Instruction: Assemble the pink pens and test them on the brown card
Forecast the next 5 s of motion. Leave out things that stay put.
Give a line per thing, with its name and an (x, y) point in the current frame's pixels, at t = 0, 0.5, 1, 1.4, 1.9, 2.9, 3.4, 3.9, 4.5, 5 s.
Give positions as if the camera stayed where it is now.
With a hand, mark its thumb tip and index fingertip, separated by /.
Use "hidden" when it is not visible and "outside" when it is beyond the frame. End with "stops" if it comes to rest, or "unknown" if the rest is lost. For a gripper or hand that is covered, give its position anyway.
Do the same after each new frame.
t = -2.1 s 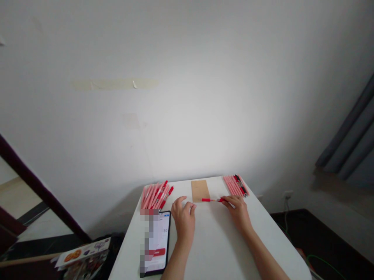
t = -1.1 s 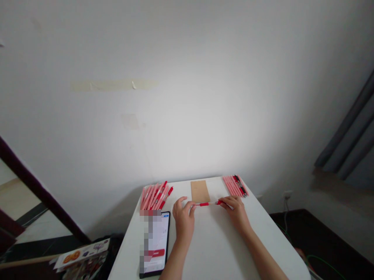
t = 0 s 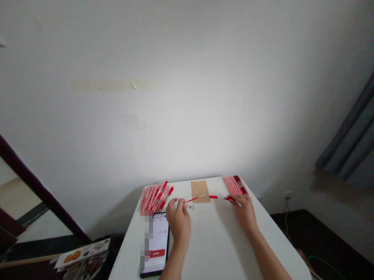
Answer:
red pen grip section: (213, 197) (213, 197) (212, 197) (212, 197) (211, 198) (201, 206) (197, 205) stops
clear pen barrel: (221, 198) (221, 198) (220, 198) (220, 198) (219, 199) (214, 203) (216, 201) (215, 202) stops
red pen top with clip: (230, 198) (230, 199) (229, 199) (229, 199) (228, 200) (224, 203) stops
left hand: (183, 205)/(185, 203) (192, 211)/(193, 212) (194, 214)/(195, 214) (193, 213)/(195, 214) (194, 211)/(194, 212) (196, 209)/(198, 204) (196, 210)/(196, 208) (198, 214)/(196, 211) (198, 213)/(196, 211) (200, 213)/(200, 205)
right hand: (230, 198)/(228, 196) (229, 198)/(227, 197) (229, 198)/(226, 197) (229, 198)/(226, 198) (228, 199)/(225, 198) (223, 202)/(221, 201) (226, 201)/(223, 199) (225, 201)/(223, 200) stops

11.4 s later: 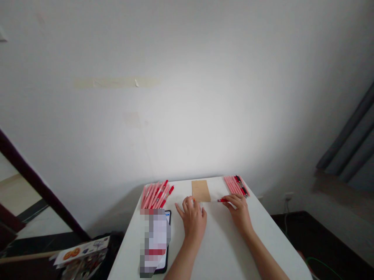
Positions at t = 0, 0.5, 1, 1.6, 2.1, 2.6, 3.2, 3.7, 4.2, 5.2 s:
left hand: (200, 209)/(199, 203) (202, 211)/(199, 204) (201, 211)/(199, 204) (201, 210)/(200, 210) (204, 212)/(205, 207) (205, 212)/(206, 211) (205, 213)/(206, 210) (204, 213)/(205, 211) stops
right hand: (224, 201)/(222, 200) (224, 200)/(222, 199) (224, 201)/(222, 199) (224, 201)/(222, 199) (220, 205)/(218, 202) (219, 206)/(216, 204) (219, 206)/(217, 201) (219, 207)/(217, 205) (223, 203)/(221, 202) (223, 202)/(221, 202)

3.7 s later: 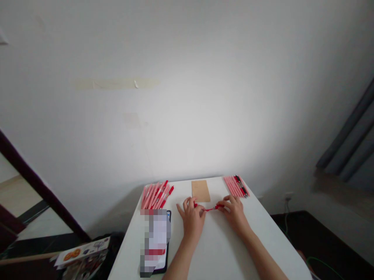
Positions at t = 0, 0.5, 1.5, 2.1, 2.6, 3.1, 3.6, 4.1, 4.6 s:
right hand: (219, 207)/(217, 205) (222, 203)/(221, 202) (222, 202)/(220, 201) (221, 205)/(218, 203) (220, 204)/(220, 202) (221, 203)/(220, 196) (224, 203)/(222, 199) stops

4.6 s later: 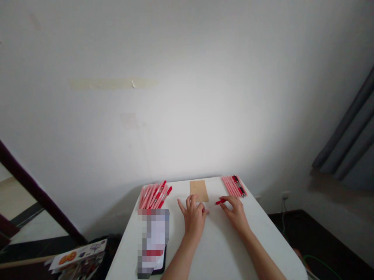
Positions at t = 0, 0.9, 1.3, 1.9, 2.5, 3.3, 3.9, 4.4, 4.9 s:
red pen top with clip: (221, 201) (217, 209) (215, 212) stops
left hand: (206, 210)/(204, 210) (202, 207)/(202, 206) (195, 204)/(195, 201) (180, 209)/(183, 199) (184, 213)/(185, 204) (184, 213)/(185, 204) (184, 212)/(185, 204) (184, 213)/(185, 204) (190, 210)/(193, 204)
right hand: (222, 203)/(220, 200) (217, 210)/(215, 210) (217, 211)/(213, 210) (222, 208)/(213, 202) (221, 208)/(213, 203) (207, 211)/(203, 210) (209, 209)/(203, 209) (215, 204)/(207, 202) (216, 203)/(216, 204)

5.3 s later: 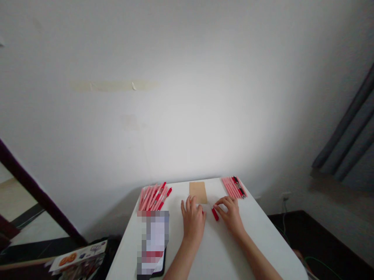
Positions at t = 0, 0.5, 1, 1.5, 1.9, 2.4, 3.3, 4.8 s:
right hand: (215, 205)/(216, 206) (215, 205)/(216, 206) (217, 203)/(216, 203) (215, 206)/(214, 205) (213, 208)/(211, 208) (211, 210)/(211, 209) (211, 209)/(211, 212) (214, 211)/(215, 210)

